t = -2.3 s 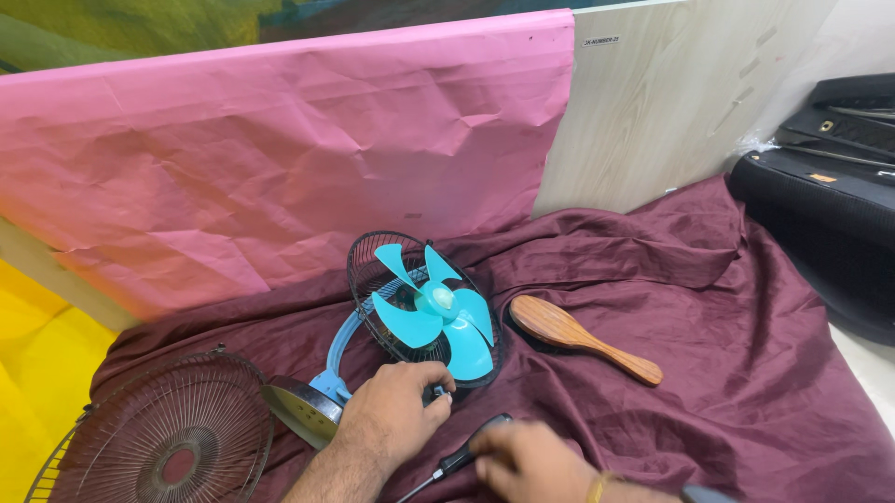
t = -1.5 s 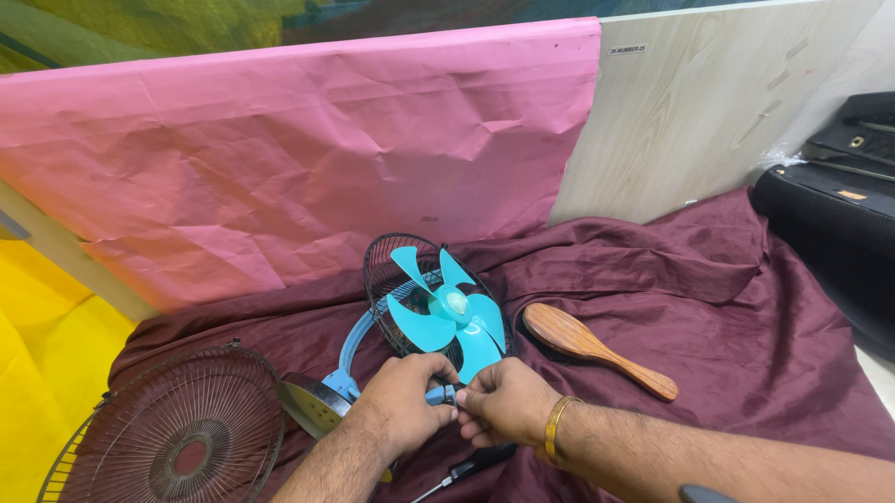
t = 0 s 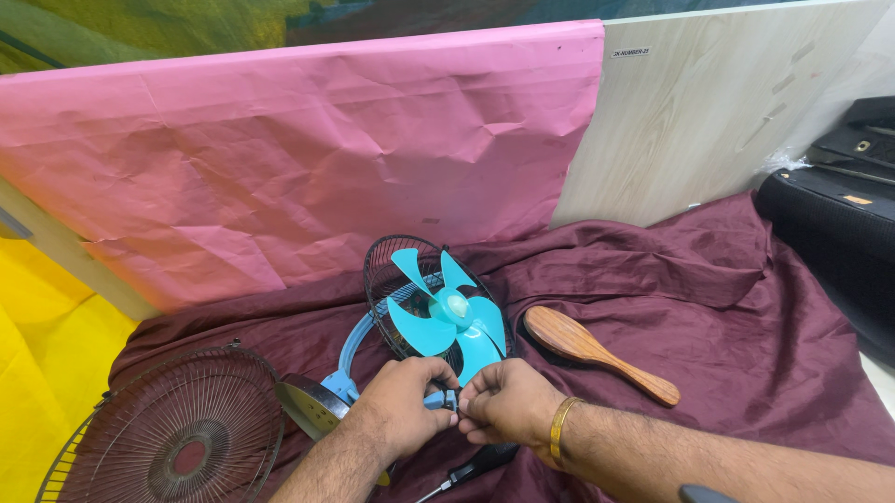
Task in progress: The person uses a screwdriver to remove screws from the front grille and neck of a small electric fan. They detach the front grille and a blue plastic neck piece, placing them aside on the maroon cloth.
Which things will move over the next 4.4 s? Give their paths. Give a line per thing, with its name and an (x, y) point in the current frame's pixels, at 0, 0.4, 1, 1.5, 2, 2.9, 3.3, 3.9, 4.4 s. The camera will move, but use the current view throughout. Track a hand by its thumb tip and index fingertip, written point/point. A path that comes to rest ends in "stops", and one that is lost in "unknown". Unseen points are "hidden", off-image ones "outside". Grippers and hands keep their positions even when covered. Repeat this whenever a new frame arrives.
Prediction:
small blue cap with screw: (459, 400) (458, 399) (460, 399) (459, 401) (460, 409) (466, 416) (468, 441) (471, 479) outside
left hand: (453, 422)/(451, 389) (454, 421)/(451, 389) (454, 422)/(452, 391) (455, 423)/(452, 389) (452, 419)/(455, 400) (464, 432)/(460, 413) (470, 463)/(474, 438) (474, 494)/(470, 495) outside
right hand: (463, 403)/(461, 407) (464, 404)/(463, 402) (469, 402)/(465, 400) (469, 408)/(466, 399) (465, 415)/(466, 408) (475, 420)/(474, 416) (483, 448)/(481, 444) outside/(487, 489) outside

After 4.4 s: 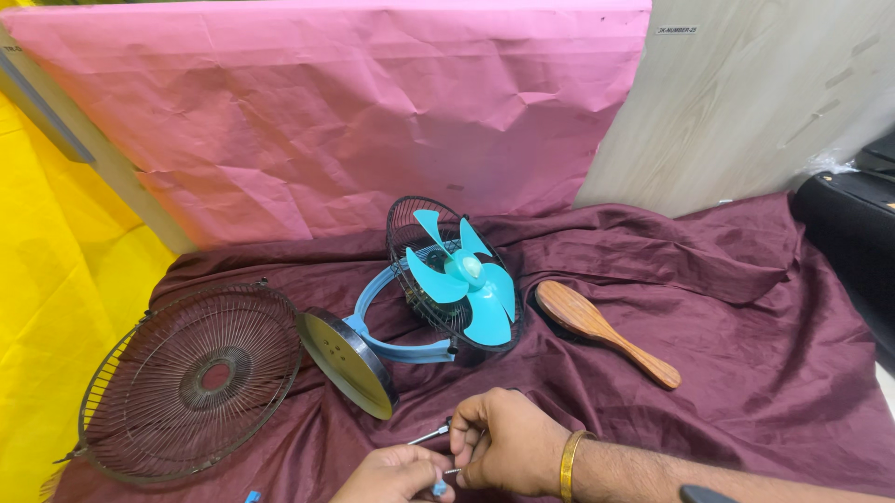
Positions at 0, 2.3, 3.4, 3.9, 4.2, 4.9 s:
black-handled screwdriver: (438, 432) (486, 422) (541, 440) (567, 374) (559, 328) (521, 310)
fan head with turquoise blades and rear grille: (459, 278) (459, 278) (459, 278) (433, 271) (456, 274) (471, 278)
fan stand with blue curved neck and black base: (354, 334) (354, 334) (371, 345) (363, 336) (374, 359) (355, 347)
left hand: (435, 470)/(444, 470) (258, 445)/(242, 446) (410, 362)/(377, 332) (380, 271)/(358, 282) (417, 276)/(403, 268) (405, 278)/(382, 289)
right hand: (462, 479)/(465, 458) (527, 444)/(499, 411) (576, 454)/(559, 428) (567, 415)/(563, 405) (543, 371)/(541, 360) (514, 330)/(524, 321)

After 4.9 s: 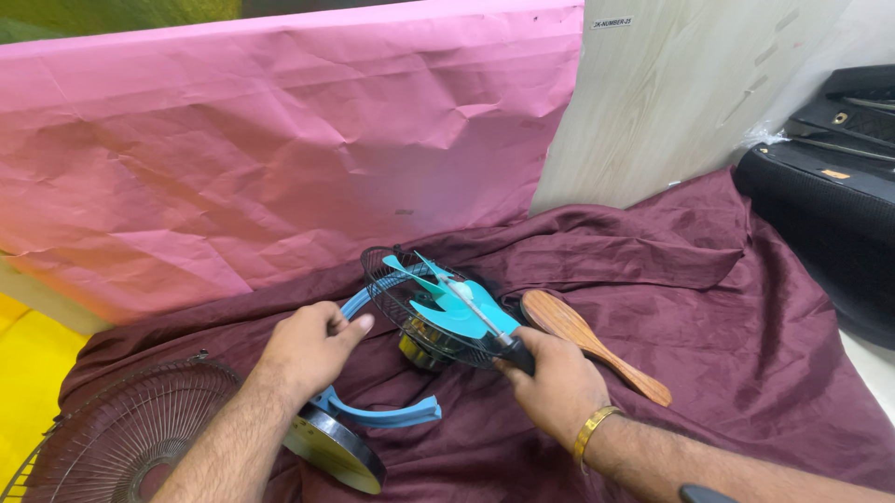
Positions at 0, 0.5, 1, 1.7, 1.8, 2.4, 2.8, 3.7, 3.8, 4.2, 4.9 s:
black-handled screwdriver: (503, 342) (558, 319) (593, 326) (548, 402) (543, 410) (495, 445) (542, 406) (558, 330) (566, 323) (571, 353) (577, 318)
fan head with turquoise blades and rear grille: (443, 310) (465, 312) (483, 317) (460, 365) (456, 368) (441, 355) stops
fan stand with blue curved neck and black base: (326, 407) (310, 416) (240, 405) (313, 442) (300, 442) (298, 388) (298, 384) (346, 309) (360, 312) (392, 374) (405, 358)
left hand: (371, 323)/(347, 337) (284, 419)/(248, 376) (195, 467)/(152, 431) outside/(303, 464) outside/(299, 464) (253, 463)/(228, 422) (249, 455)/(214, 416) (330, 370)/(251, 338) (311, 366)/(265, 346) (355, 358)/(365, 390) (428, 440)/(404, 398)
right hand: (498, 363)/(507, 351) (539, 342)/(547, 347) (564, 342)/(568, 343) (564, 429)/(550, 412) (556, 439)/(543, 421) (515, 480)/(499, 429) (520, 428)/(511, 399) (501, 350)/(510, 337) (512, 342)/(528, 331) (529, 380)/(537, 375) (537, 348)/(546, 334)

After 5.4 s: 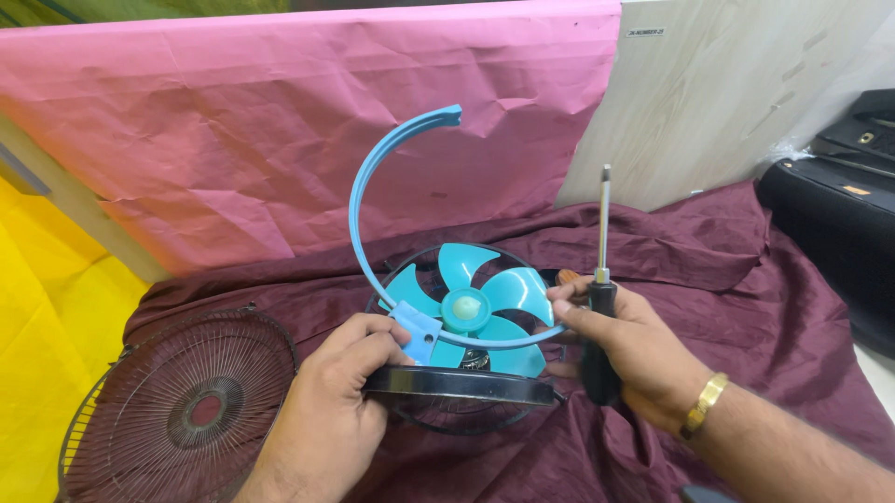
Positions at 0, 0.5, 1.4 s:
black-handled screwdriver: (603, 291) (551, 345) (494, 313)
fan stand with blue curved neck and black base: (413, 337) (398, 300) (388, 288)
left hand: (378, 391)/(403, 362) (355, 345)/(389, 309) (353, 320)/(388, 294)
right hand: (565, 307)/(564, 307) (573, 394)/(541, 342) (522, 347)/(475, 317)

